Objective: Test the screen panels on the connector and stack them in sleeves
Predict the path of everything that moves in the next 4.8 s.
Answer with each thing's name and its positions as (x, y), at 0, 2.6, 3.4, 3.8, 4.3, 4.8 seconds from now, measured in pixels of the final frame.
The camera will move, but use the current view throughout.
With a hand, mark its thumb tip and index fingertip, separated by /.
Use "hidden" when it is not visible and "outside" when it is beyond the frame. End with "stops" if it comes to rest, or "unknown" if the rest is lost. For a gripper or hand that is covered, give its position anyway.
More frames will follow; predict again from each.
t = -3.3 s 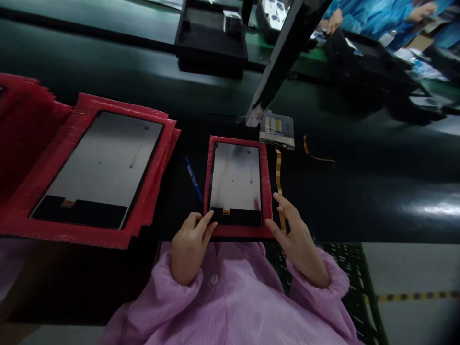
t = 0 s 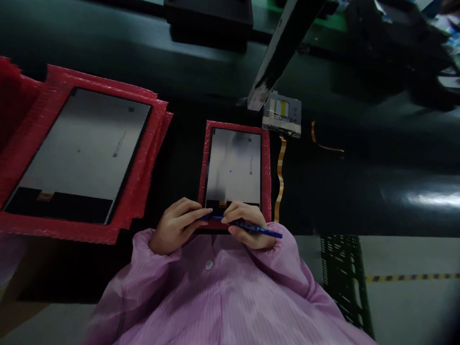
blue pen: (244, 226) (188, 168) stops
long orange ribbon cable: (280, 178) (286, 190) (267, 168) (266, 163) stops
left hand: (206, 218)/(214, 210) (182, 178)/(181, 172) (223, 219)/(220, 205) (229, 211)/(226, 197) (226, 211)/(226, 201) (188, 159)/(178, 127)
right hand: (230, 228)/(224, 228) (272, 220)/(268, 217) (239, 179)/(239, 185) stops

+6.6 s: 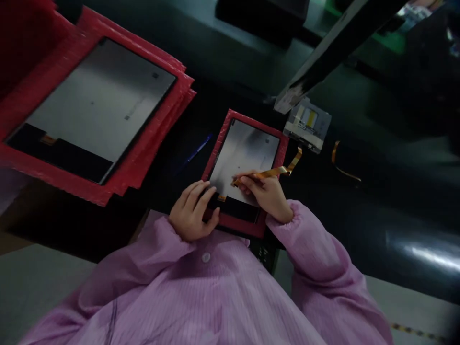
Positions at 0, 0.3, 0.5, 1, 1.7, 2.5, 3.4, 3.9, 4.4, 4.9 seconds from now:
long orange ribbon cable: (277, 172) (275, 173) (269, 173) (286, 172) (377, 155) (282, 178) (282, 178) (284, 182) stops
left hand: (216, 206)/(215, 187) (221, 210)/(224, 192) (221, 215)/(228, 201) (218, 222)/(233, 211) (208, 224)/(225, 222) (232, 216)/(244, 202) (236, 225)/(244, 212) stops
right hand: (240, 176)/(234, 178) (239, 184)/(231, 184) (235, 193)/(230, 192) (255, 190)/(249, 187) (353, 152)/(338, 154) (256, 198)/(247, 193) (254, 201)/(246, 200) (255, 202)/(243, 204) stops

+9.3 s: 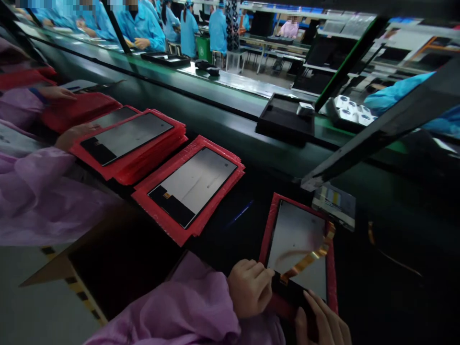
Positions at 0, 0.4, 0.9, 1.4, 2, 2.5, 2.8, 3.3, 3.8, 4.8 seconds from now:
screen panel with silver back: (296, 254) (302, 251) (314, 257) (345, 274) (312, 258) (315, 270) (320, 262) (316, 265) (320, 262) (311, 256)
left hand: (269, 279)/(275, 275) (272, 282)/(276, 260) (284, 271)/(286, 260) (274, 271)/(279, 248) (266, 262)/(270, 237) (317, 263)/(345, 240) (310, 260)/(334, 238) (307, 258)/(330, 236) (308, 261)/(333, 236) (304, 263)/(332, 235)
right hand: (302, 306)/(305, 291) (294, 307)/(307, 281) (307, 307)/(320, 284) (342, 322)/(330, 298) (310, 303)/(288, 289) (284, 291)/(292, 267) outside/(342, 340) (324, 200)/(325, 193) (324, 203)/(317, 196) (312, 198)/(322, 171)

